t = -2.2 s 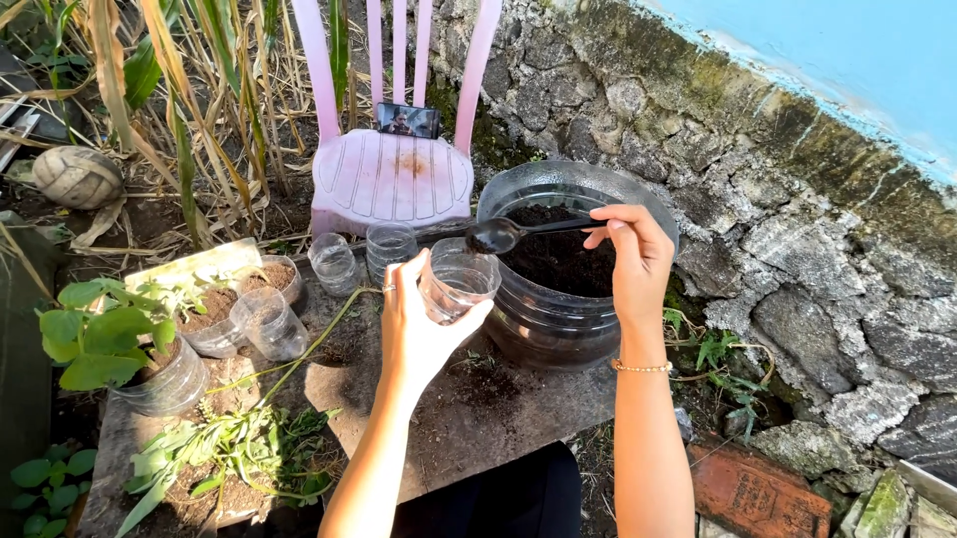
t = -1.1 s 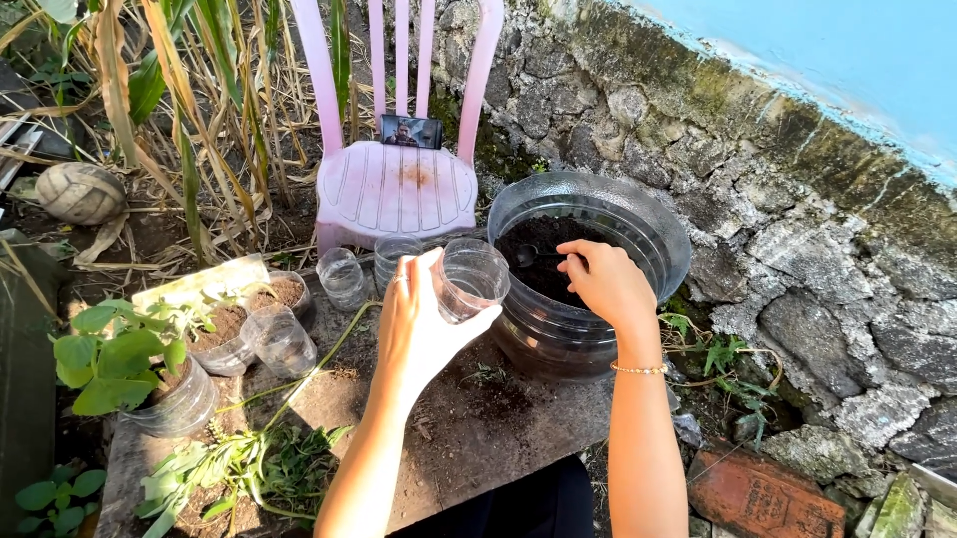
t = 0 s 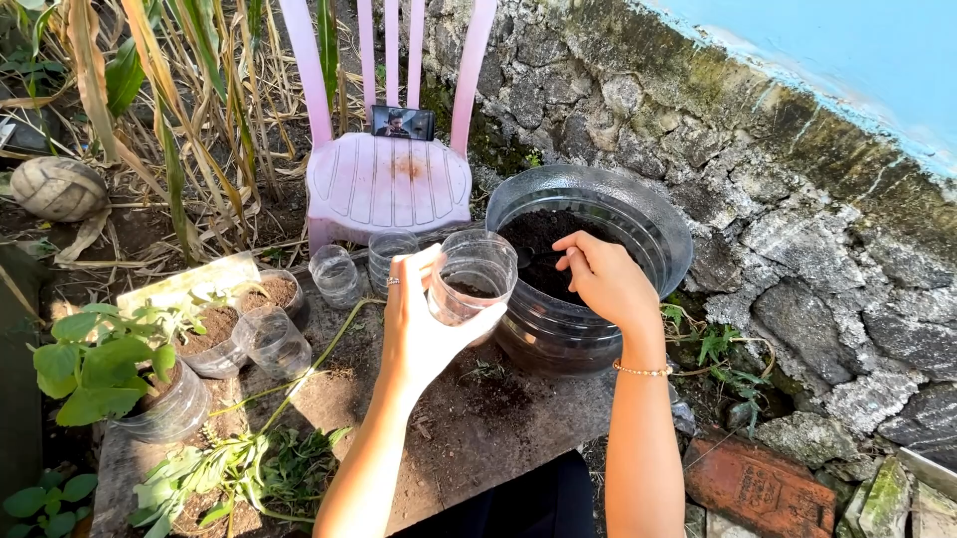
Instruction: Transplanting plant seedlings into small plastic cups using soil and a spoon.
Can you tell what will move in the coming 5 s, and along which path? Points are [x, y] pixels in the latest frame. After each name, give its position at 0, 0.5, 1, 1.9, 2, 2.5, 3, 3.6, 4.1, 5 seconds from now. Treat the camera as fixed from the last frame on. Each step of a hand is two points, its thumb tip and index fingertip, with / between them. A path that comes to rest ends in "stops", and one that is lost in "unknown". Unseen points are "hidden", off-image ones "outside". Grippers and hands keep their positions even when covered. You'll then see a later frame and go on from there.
clear plastic cup: [473, 278] [481, 275] [473, 272] [473, 274] [472, 274] [467, 271] [477, 279] [482, 306] [490, 319] [476, 412]
black spoon: [550, 260] [578, 233] [578, 210] [545, 221] [549, 213] [562, 248] [556, 254] [580, 236] [572, 251] [511, 397]
left hand: [499, 309]/[436, 248] [507, 302]/[445, 242] [498, 298]/[438, 237] [500, 302]/[439, 238] [501, 303]/[437, 239] [492, 298]/[431, 236] [501, 307]/[441, 242] [511, 325]/[442, 277] [520, 344]/[449, 289] [506, 434]/[450, 375]
right hand: [577, 249]/[564, 248] [600, 223]/[591, 219] [625, 218]/[632, 197] [620, 231]/[646, 179] [620, 228]/[649, 176] [596, 248]/[579, 241] [583, 246]/[569, 243] [629, 229]/[610, 231] [653, 242]/[634, 238] [498, 387]/[499, 381]

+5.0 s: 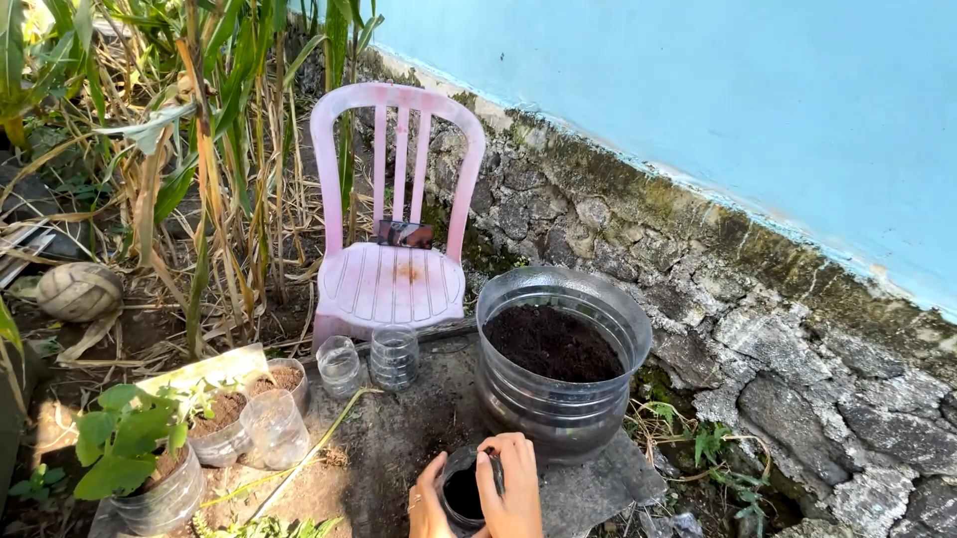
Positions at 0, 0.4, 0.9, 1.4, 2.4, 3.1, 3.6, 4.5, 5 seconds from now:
clear plastic cup: [464, 492] [467, 484] [472, 477] [471, 477] [472, 478] [467, 422] [476, 386] stops
black spoon: [495, 468] [486, 468] [491, 471] [584, 370] [521, 314] [548, 301] [524, 319] [516, 327] [538, 306]
left hand: [493, 515]/[437, 452] [493, 510]/[448, 452] [501, 505]/[448, 447] [496, 504]/[446, 449] [500, 507]/[447, 449] [496, 451]/[440, 394] [508, 410]/[445, 350] [501, 408]/[438, 353] [499, 421]/[436, 366]
right hand: [483, 457]/[484, 451] [473, 451]/[474, 445] [504, 473]/[505, 461] [636, 376]/[642, 371] [538, 305]/[531, 306] [591, 266]/[580, 271] [560, 282]/[557, 262] [547, 297]/[553, 249] [579, 275]/[586, 238]

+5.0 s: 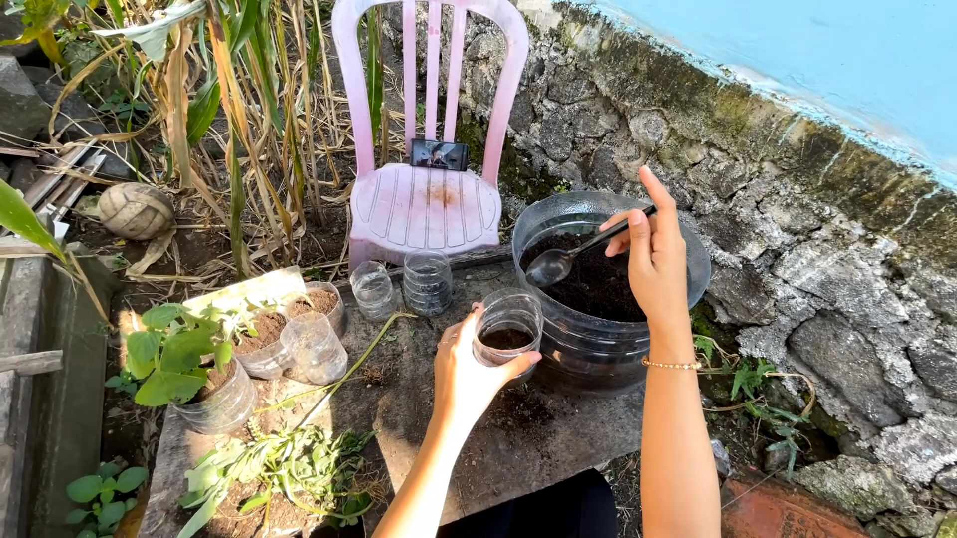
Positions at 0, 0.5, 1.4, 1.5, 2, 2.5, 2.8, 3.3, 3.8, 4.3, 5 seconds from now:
clear plastic cup: [507, 330] [490, 330] [490, 338] [492, 339] [508, 343] [521, 345] [520, 348] [512, 356] [507, 375] [503, 387] [503, 387]
black spoon: [583, 245] [580, 263] [583, 257] [585, 256] [577, 258] [566, 265] [564, 267] [610, 239] [592, 270] [592, 280] [589, 284]
left hand: [536, 362]/[473, 304] [520, 356]/[462, 304] [521, 364]/[463, 308] [523, 366]/[466, 310] [537, 371]/[480, 311] [551, 371]/[493, 313] [549, 372]/[492, 315] [541, 381]/[481, 327] [535, 400]/[476, 349] [451, 390]/[443, 393] [456, 405]/[425, 374]
right hand: [633, 212]/[644, 170] [604, 227]/[604, 216] [620, 214]/[616, 205] [628, 211]/[623, 202] [631, 209]/[630, 192] [605, 226]/[613, 180] [608, 229]/[614, 183] [683, 203]/[673, 192] [600, 235]/[597, 232] [596, 242]/[593, 246] [593, 243]/[590, 245]

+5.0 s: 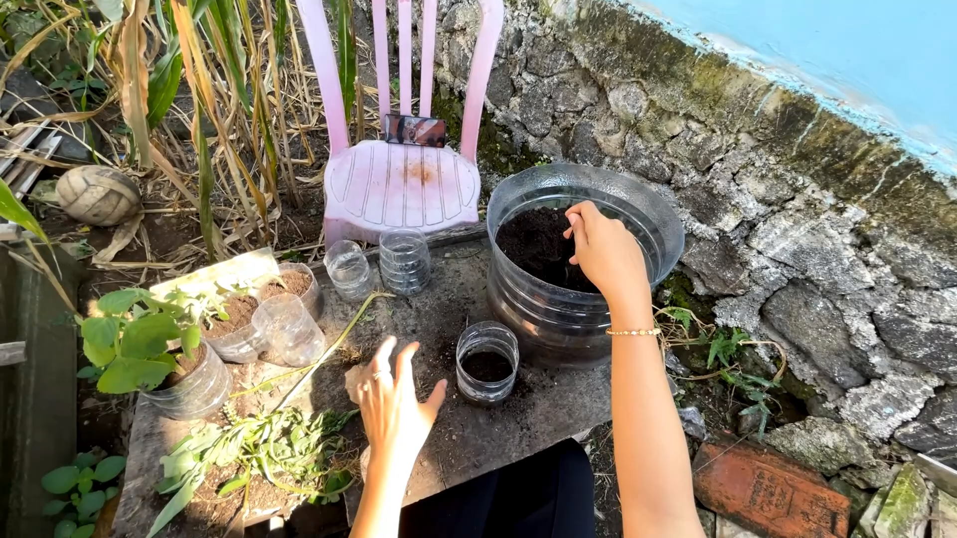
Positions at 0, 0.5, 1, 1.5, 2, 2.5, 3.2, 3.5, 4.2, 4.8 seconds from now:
black spoon: [570, 257] [563, 248] [561, 249] [556, 241] [560, 241] [544, 238] [552, 238] [518, 322] [585, 236] [549, 216]
left hand: [440, 380]/[408, 350] [468, 394]/[453, 346] [510, 388]/[460, 331] [508, 389]/[456, 338] [509, 391]/[459, 339] [507, 391]/[458, 340] [502, 388]/[456, 336] [497, 396]/[452, 339] stops
right hand: [573, 217]/[570, 219] [568, 219]/[568, 223] [568, 222]/[567, 223] [579, 202]/[576, 207] [574, 204]/[575, 206] [566, 202]/[560, 198] [608, 223]/[605, 211] [555, 310]/[553, 293] [612, 233]/[618, 228] [550, 203]/[556, 203]

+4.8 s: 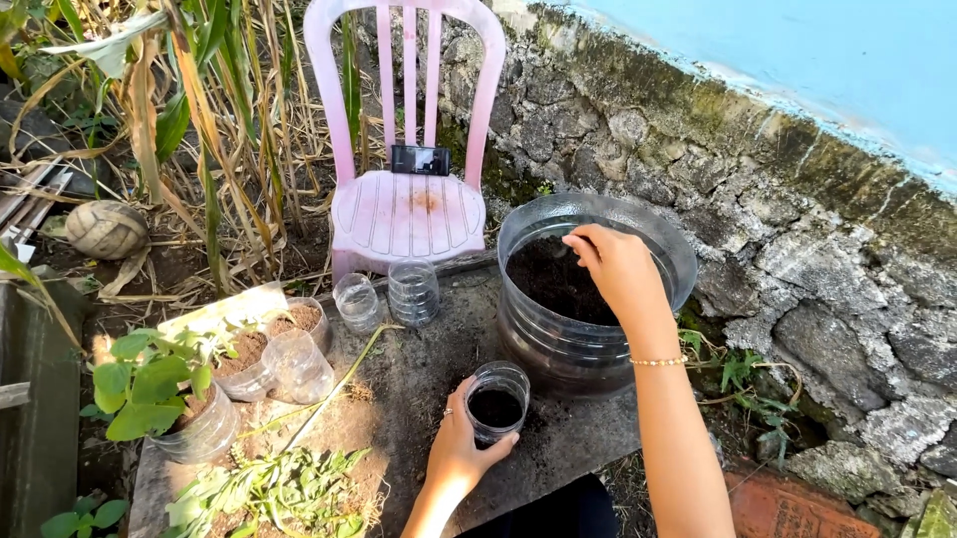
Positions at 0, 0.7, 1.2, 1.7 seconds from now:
right hand: [569, 238]/[574, 237] [568, 242]/[570, 247] [586, 238]/[594, 241] [585, 232]/[581, 231]

